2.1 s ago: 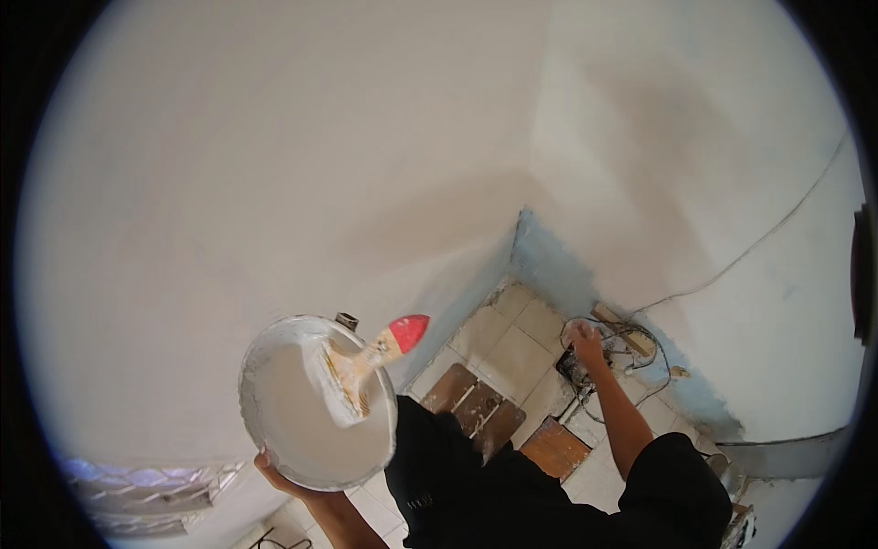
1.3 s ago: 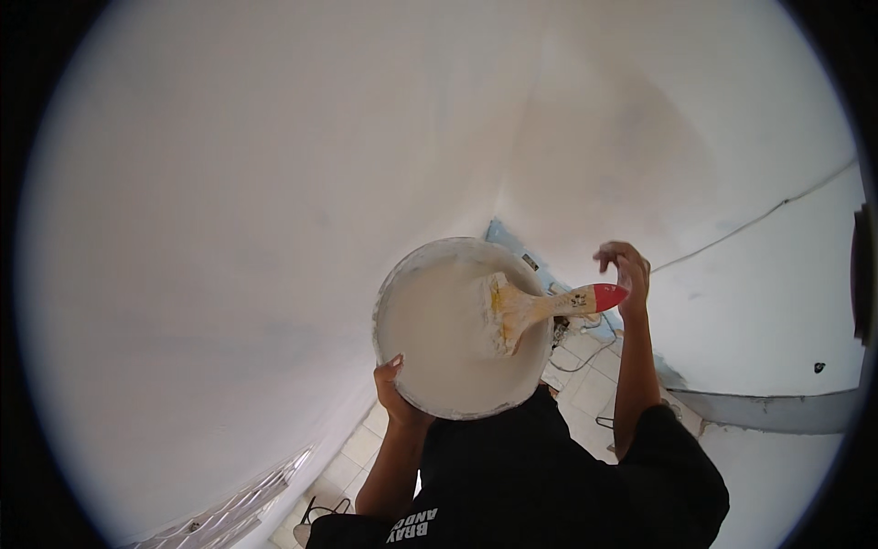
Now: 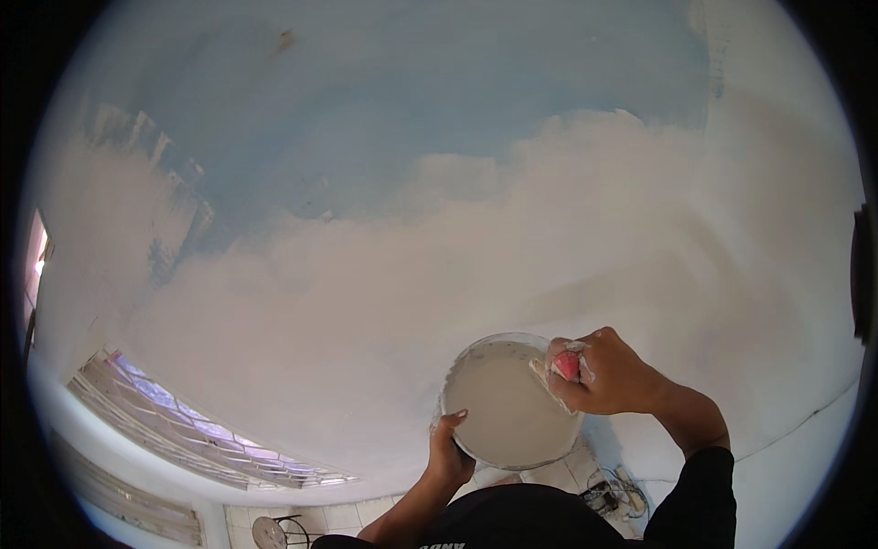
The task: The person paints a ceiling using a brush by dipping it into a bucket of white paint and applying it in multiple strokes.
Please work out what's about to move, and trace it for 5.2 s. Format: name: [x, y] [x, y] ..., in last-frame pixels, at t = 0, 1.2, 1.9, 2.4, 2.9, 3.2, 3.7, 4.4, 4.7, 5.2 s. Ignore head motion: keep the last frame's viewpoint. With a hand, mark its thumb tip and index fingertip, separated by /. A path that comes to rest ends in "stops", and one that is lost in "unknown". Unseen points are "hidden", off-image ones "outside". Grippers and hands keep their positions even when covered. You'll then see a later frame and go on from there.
bucket of white paint: [512, 401] [510, 394] [509, 396] [506, 399] [504, 399] [505, 401] [509, 395] [517, 395] [499, 401] [491, 398]
wide paintbrush with red-tipped wooden handle: [554, 376] [546, 361] [545, 359] [559, 341] [569, 326] [591, 316] [607, 295] [607, 305] [608, 282] [599, 287]
left hand: [456, 413]/[481, 398] [456, 412]/[476, 397] [452, 417]/[474, 404] [448, 421]/[467, 404] [438, 413]/[466, 397] [442, 415]/[466, 394] [449, 416]/[472, 392] [442, 415]/[471, 393] [427, 421]/[452, 396] [414, 420]/[439, 395]
right hand: [557, 379]/[564, 375] [544, 340]/[554, 341] [544, 338]/[551, 335] [552, 329]/[565, 327] [583, 287]/[583, 291] [599, 281]/[602, 286] [627, 249]/[627, 257] [624, 251]/[623, 253] [650, 221]/[638, 228] [630, 237]/[621, 240]

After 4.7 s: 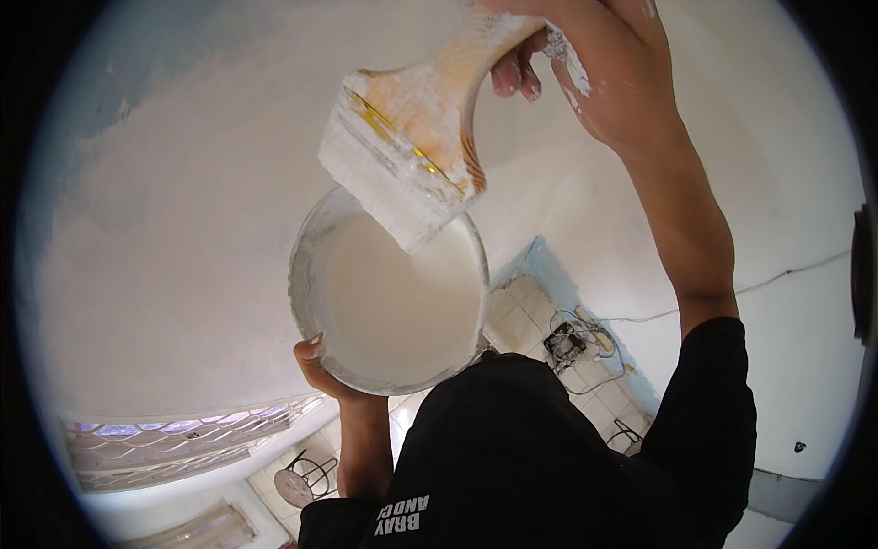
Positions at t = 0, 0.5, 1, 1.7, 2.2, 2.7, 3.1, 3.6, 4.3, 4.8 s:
wide paintbrush with red-tipped wooden handle: [446, 89] [440, 105] [423, 147] hidden hidden hidden hidden hidden outside outside
left hand: [312, 340]/[334, 298] [299, 343]/[320, 301] [303, 342]/[332, 304] [299, 334]/[342, 286] [303, 333]/[347, 289] [297, 340]/[338, 295] [294, 337]/[335, 291] [295, 340]/[333, 295] [291, 333]/[332, 291] [300, 337]/[339, 293]
right hand: outside [478, 12]/[468, 28] [437, 75]/[447, 81] unknown

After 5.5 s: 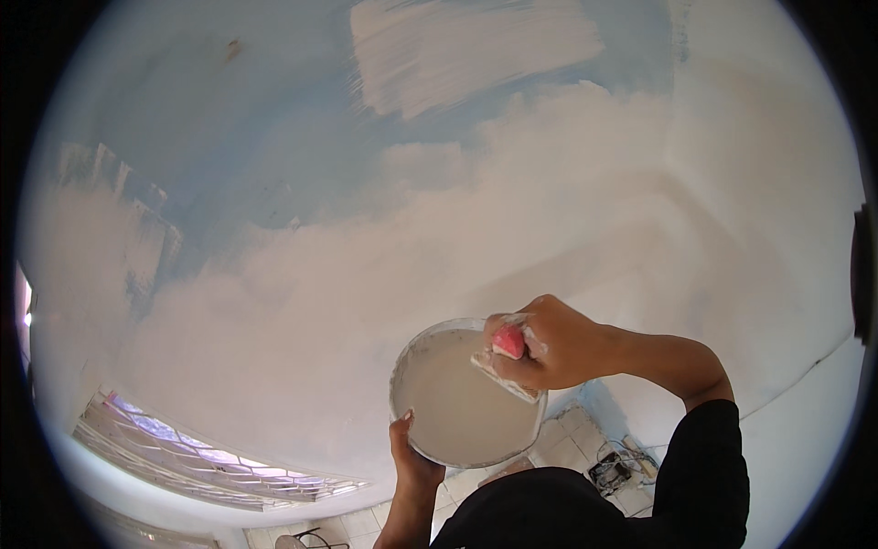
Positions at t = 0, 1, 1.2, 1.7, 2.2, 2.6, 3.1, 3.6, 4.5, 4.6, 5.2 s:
bucket of white paint: [466, 394] [483, 398] [484, 393] [478, 375] [483, 376] [478, 380] [479, 388] [470, 389] [474, 398] [478, 397] [478, 412]
wide paintbrush with red-tipped wooden handle: [506, 361] [544, 307] [559, 299] [549, 311] [551, 321] [528, 343] [535, 317] [537, 300] outside outside [431, 117]
left hand: [401, 415]/[431, 393] [406, 422]/[435, 392] [406, 422]/[434, 392] [409, 418]/[430, 390] [416, 415]/[429, 391] [405, 413]/[429, 388] [396, 415]/[430, 386] [391, 422]/[421, 389] [389, 428]/[423, 394] [394, 425]/[428, 392] [407, 434]/[438, 410]
right hand: [502, 366]/[527, 354] [560, 269]/[566, 267] [570, 270]/[575, 266] [550, 311]/[555, 307] [563, 287]/[566, 286] [540, 331]/[546, 320] [549, 284]/[553, 281] [549, 262]/[552, 264] outside outside [471, 90]/[465, 71]

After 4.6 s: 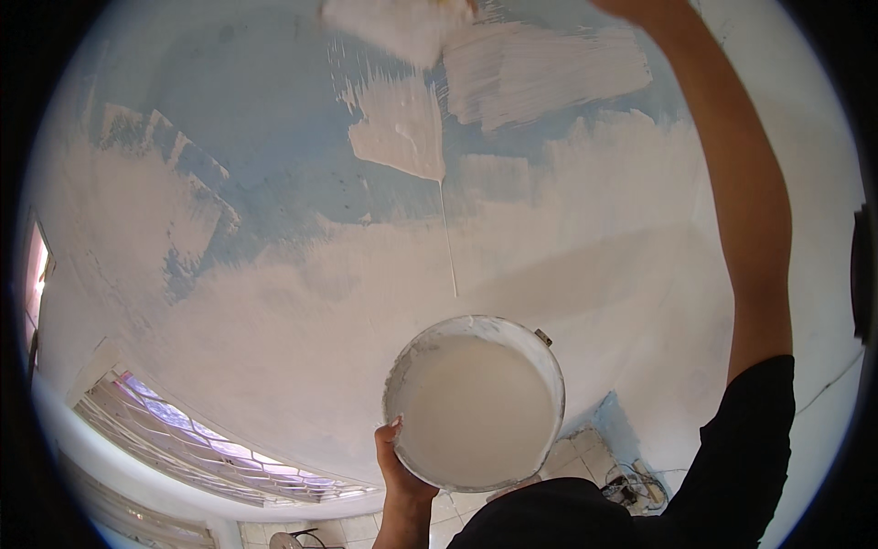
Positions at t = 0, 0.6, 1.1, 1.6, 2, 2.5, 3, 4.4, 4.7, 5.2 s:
bucket of white paint: [473, 404] [475, 420] [479, 425] [478, 424] [479, 422] [474, 420] [479, 423] [477, 414] stops
wide paintbrush with red-tipped wooden handle: [409, 14] [426, 140] [454, 157] [483, 177] [506, 158] [529, 141] hidden [556, 60] [569, 95] [573, 82]
left hand: [391, 423]/[427, 396] [404, 435]/[437, 416] [409, 439]/[441, 419] [411, 437]/[441, 418] [410, 432]/[444, 417] [411, 430]/[443, 413] [411, 434]/[446, 418] [409, 418]/[444, 401] stops
right hand: outside [459, 116]/[455, 99] [437, 6]/outside [533, 199]/[529, 185] outside [576, 177]/[564, 164] outside [606, 94]/[573, 71] [619, 95]/[609, 69] outside

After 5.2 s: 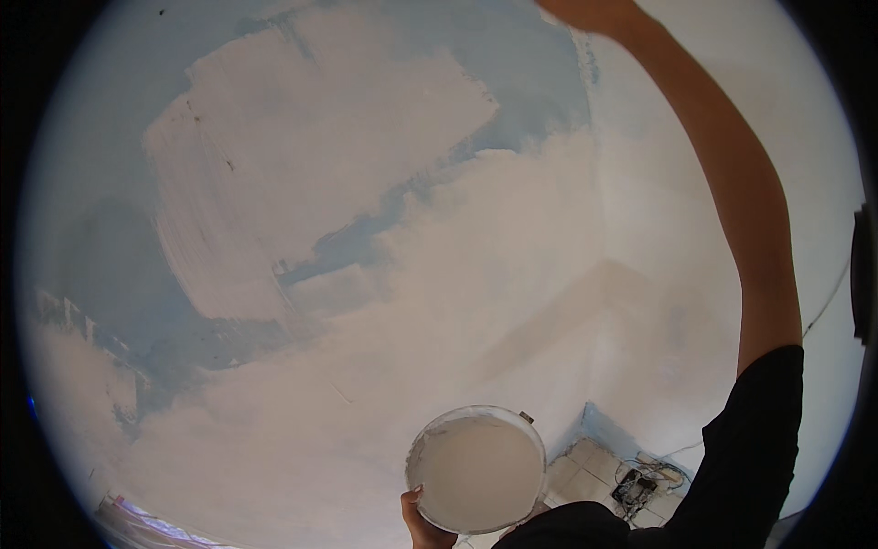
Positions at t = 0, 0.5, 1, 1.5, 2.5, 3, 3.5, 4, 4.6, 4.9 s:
wide paintbrush with red-tipped wooden handle: [507, 144] [509, 130] [477, 38] [499, 155] [465, 118] [500, 243] [448, 80] [495, 278] [418, 73] [454, 282]
right hand: outside [552, 118]/[549, 112] [525, 63]/[508, 45] [547, 146]/[543, 142] [504, 113]/[494, 104] [543, 277]/[520, 278] [491, 89]/[470, 75] [534, 312]/[520, 308] [459, 111]/[442, 96] [487, 319]/[468, 319]

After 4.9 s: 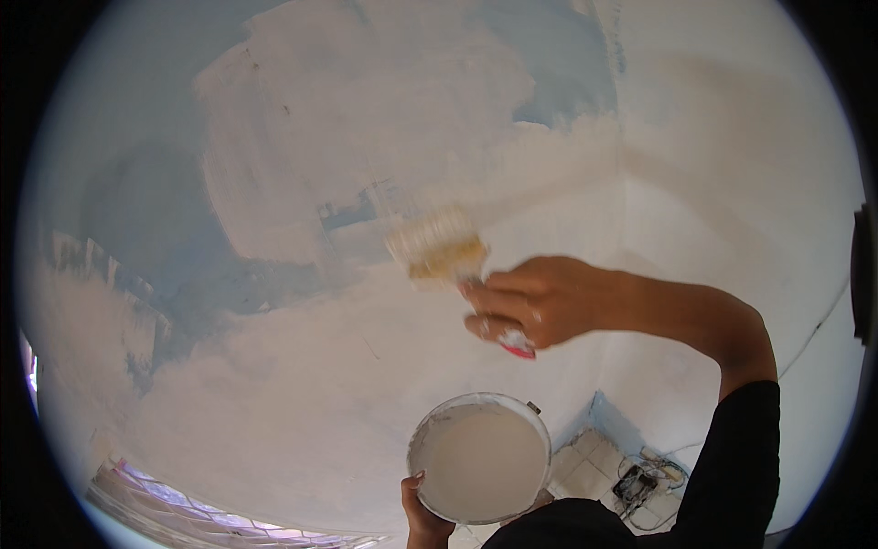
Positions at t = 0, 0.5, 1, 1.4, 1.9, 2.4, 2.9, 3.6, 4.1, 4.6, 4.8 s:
wide paintbrush with red-tipped wooden handle: [460, 272] [417, 163] [463, 291] [432, 320] [450, 311] [470, 301] [385, 6] [448, 216] [437, 192] [446, 50] [509, 265]
right hand: [491, 309]/[472, 308] [451, 160]/[436, 146] [499, 340]/[495, 327] [469, 329]/[454, 323] outside [514, 324]/[498, 323] outside [490, 261]/[457, 247] [469, 190]/[466, 177] [493, 97]/[464, 84] [552, 306]/[533, 296]

